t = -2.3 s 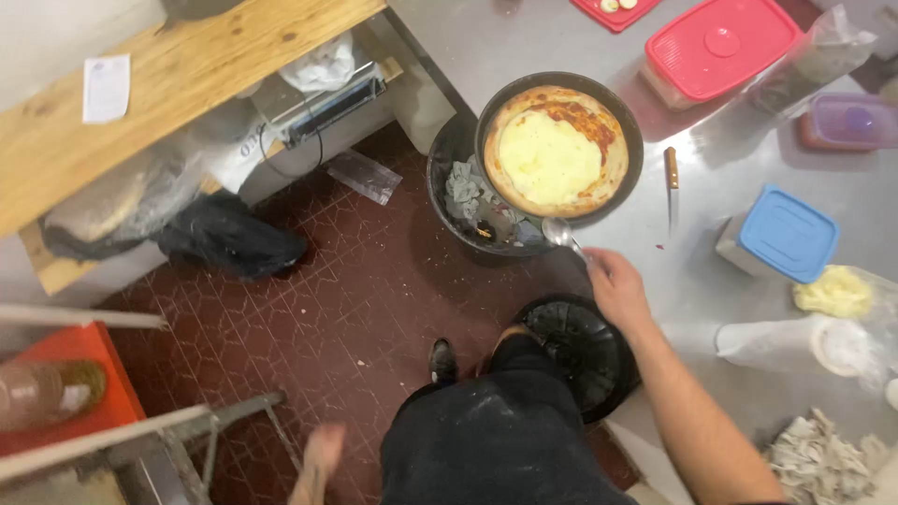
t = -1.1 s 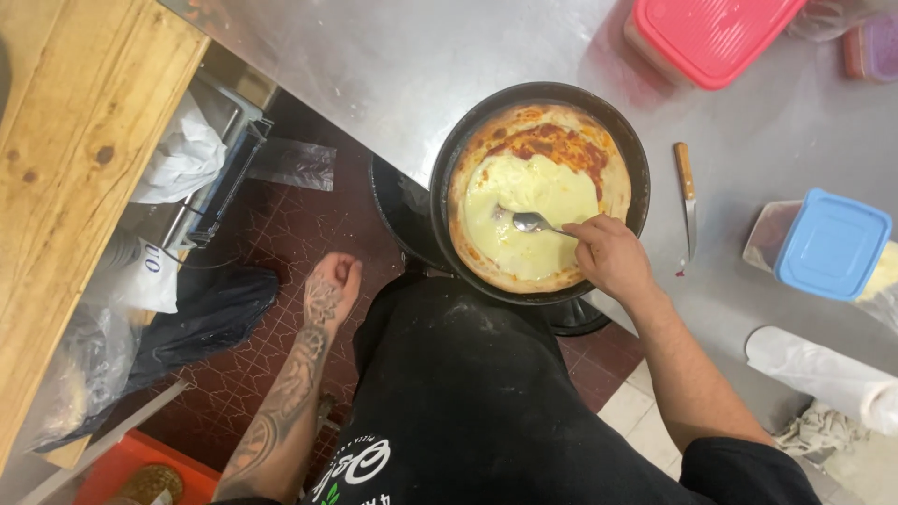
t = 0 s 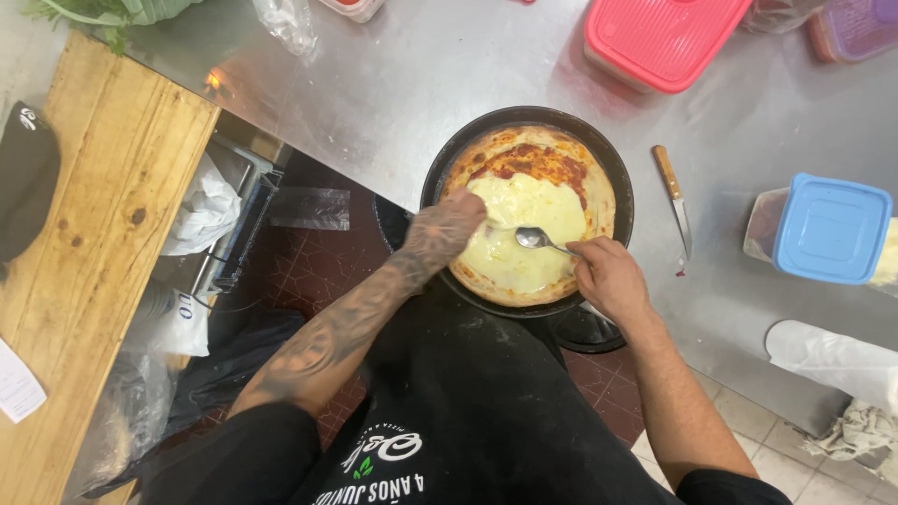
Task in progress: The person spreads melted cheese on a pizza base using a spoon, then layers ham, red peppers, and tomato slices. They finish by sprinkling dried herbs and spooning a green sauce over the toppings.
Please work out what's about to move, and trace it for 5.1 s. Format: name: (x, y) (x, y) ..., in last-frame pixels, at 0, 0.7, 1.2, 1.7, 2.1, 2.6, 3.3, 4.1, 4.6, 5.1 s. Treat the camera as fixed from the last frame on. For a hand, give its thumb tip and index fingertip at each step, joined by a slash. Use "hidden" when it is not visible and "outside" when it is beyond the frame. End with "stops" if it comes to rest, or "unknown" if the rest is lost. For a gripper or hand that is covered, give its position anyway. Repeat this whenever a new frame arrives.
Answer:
metal spoon: (550, 243) (524, 247) (530, 182) (543, 172) (567, 175) (569, 185) (575, 195) (618, 256) (610, 233) (622, 221)
left hand: (487, 218)/(482, 224) (416, 257)/(422, 260) (431, 258)/(429, 263) (430, 257)/(423, 266) (428, 262)/(415, 273) (405, 254)/(404, 245) (399, 283)/(393, 280) (395, 275)/(384, 271) (395, 278)/(386, 275) (387, 286)/(380, 283)
right hand: (580, 263)/(568, 248) (557, 260)/(544, 252) (560, 201)/(546, 190) (569, 196)/(559, 183) (585, 197)/(580, 184) (602, 204)/(587, 191) (593, 222)/(583, 207) (640, 276)/(627, 259) (639, 250)/(623, 235) (640, 243)/(631, 224)

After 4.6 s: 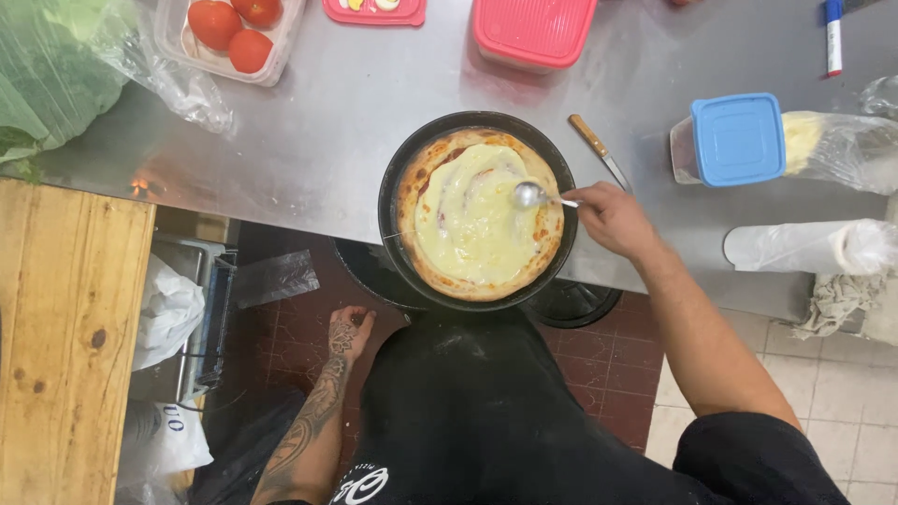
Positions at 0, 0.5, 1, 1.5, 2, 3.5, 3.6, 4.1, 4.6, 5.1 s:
metal spoon: (551, 199) (558, 186) (548, 237) (546, 224) (504, 212) (508, 203) (526, 177) (494, 159) (473, 212) (482, 200)
left hand: (374, 312)/(365, 312) (369, 323)/(361, 322) (367, 328)/(358, 328) (361, 325)/(353, 324) (368, 240)/(364, 232) (445, 165)/(450, 133) (359, 204)/(358, 180) (350, 393)/(340, 394) (334, 356)/(325, 356) (337, 295)/(337, 294)
right hand: (582, 205)/(563, 198) (580, 200)/(567, 185) (579, 241)/(559, 238) (582, 228)/(562, 220) (540, 214)/(524, 207) (541, 211)/(523, 202) (553, 191)/(538, 179) (524, 174)/(507, 157) (491, 255)/(487, 220) (501, 251)/(494, 211)

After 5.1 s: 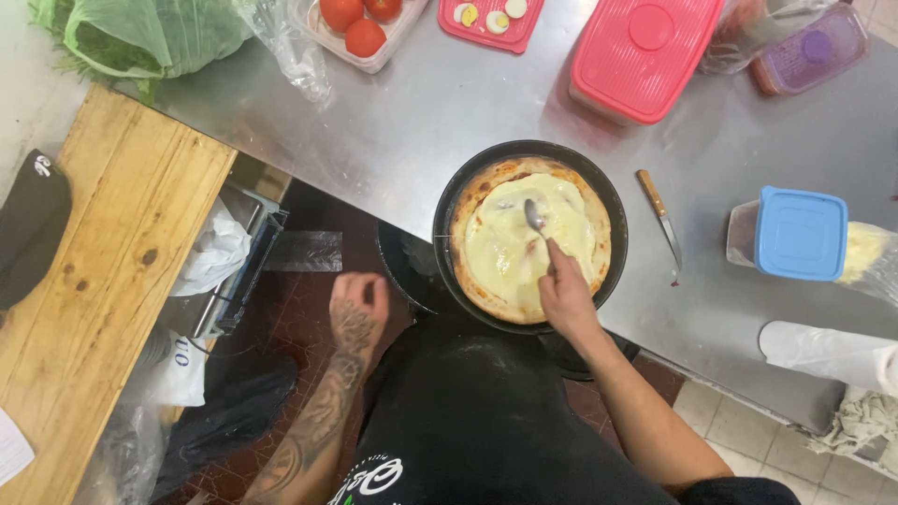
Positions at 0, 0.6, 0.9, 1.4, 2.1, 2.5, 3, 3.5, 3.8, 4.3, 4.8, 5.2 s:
metal spoon: (539, 229) (590, 242) (607, 235) (603, 233) (554, 234) (512, 224) (518, 199) (572, 209) (606, 260) (572, 253) (581, 278) (575, 286)
left hand: (378, 279)/(377, 279) (445, 213)/(439, 202) (470, 214)/(457, 218) (483, 202)/(483, 209) (495, 213)/(456, 183) (342, 295)/(337, 293) (332, 368)/(329, 367) (363, 345)/(357, 345) (355, 342)/(351, 346) (358, 331)/(354, 333) (333, 350)/(337, 350) (341, 313)/(340, 311)
right hand: (545, 281)/(547, 242) (594, 295)/(597, 253) (609, 291)/(611, 248) (611, 287)/(608, 245) (559, 278)/(557, 248) (514, 271)/(518, 239) (553, 229)/(528, 206) (598, 251)/(585, 218) (637, 300)/(618, 290) (600, 290)/(582, 261) (606, 310)/(599, 282) (581, 337)/(579, 300)

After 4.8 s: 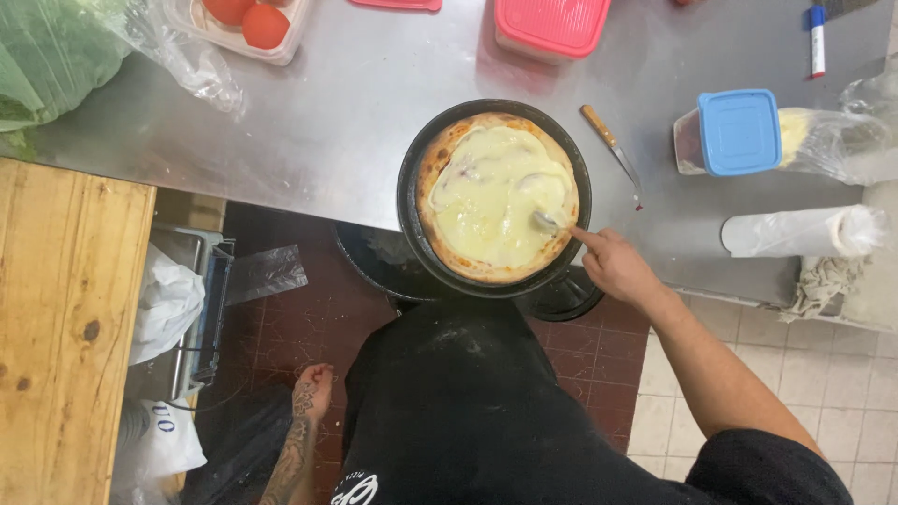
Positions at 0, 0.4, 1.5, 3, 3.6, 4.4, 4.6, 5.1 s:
metal spoon: (557, 227) (556, 236) (645, 201) (655, 200) stops
large red container lid: (551, 15) (551, 15) (551, 15) (806, 30) (748, 25) stops
ham slice: hidden hidden hidden outside outside outside (630, 24) (537, 166)
left hand: (328, 367)/(332, 366) (327, 329)/(326, 327) (415, 157)/(416, 149) (473, 23)/outside (540, 83)/(544, 54) outside (617, 20)/(612, 46) (530, 155)/(534, 145)
right hand: (588, 251)/(573, 226) (572, 284)/(561, 249) (644, 248)/(651, 220) (754, 123)/(783, 130) (732, 84)/(752, 82) (648, 48)/(688, 7) (616, 100)/(580, 49) (524, 221)/(526, 217)

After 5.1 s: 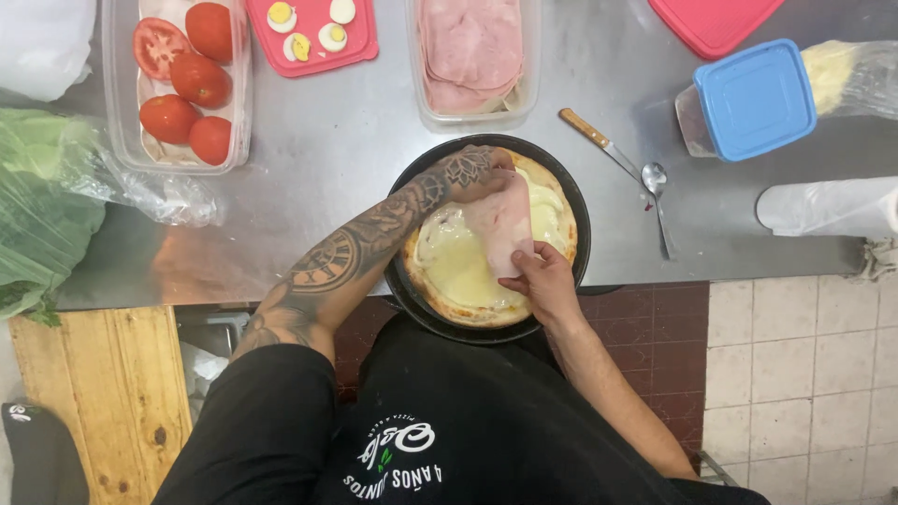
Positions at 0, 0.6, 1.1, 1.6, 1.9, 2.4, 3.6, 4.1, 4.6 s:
ham slice: (504, 224) (512, 213) (535, 184) stops
ham slice: (473, 39) (473, 39) (473, 39) (473, 39) (474, 24) (485, 5) (508, 274) (508, 264) (509, 266)
left hand: (508, 184)/(512, 169) (531, 139)/(530, 131) (455, 73)/(464, 62) (459, 77)/(450, 62) (469, 77)/(462, 79) outside (525, 230)/(527, 222) (505, 87)/(514, 74) (482, 86)/(477, 66)
right hand: (518, 254)/(521, 246) (503, 264)/(541, 256) (532, 273)/(551, 268) (535, 270)/(547, 263) (538, 269)/(548, 262) (543, 266)/(557, 251) (509, 297)/(536, 269) (514, 306)/(541, 302) (527, 302)/(549, 299)

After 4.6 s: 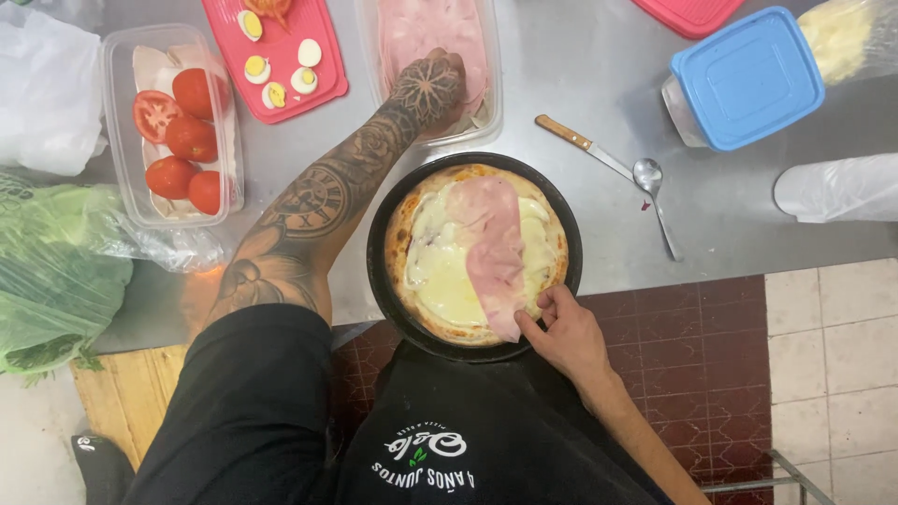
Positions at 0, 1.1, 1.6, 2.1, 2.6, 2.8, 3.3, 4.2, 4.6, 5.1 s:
ham slice: (435, 39) (439, 39) (442, 49) (483, 156) (523, 258) (528, 253) (533, 248) (515, 228) stops
left hand: (459, 98)/(452, 78) (463, 103)/(458, 94) (450, 53)/(447, 54) unknown
right hand: (520, 317)/(544, 312) (527, 317)/(544, 312) (529, 315)/(543, 308) (550, 282)/(579, 235) (527, 281)/(524, 271) (528, 279)/(536, 272) (543, 295)/(560, 287) (480, 301)/(497, 248) (461, 296)/(476, 237) (460, 286)/(477, 240)

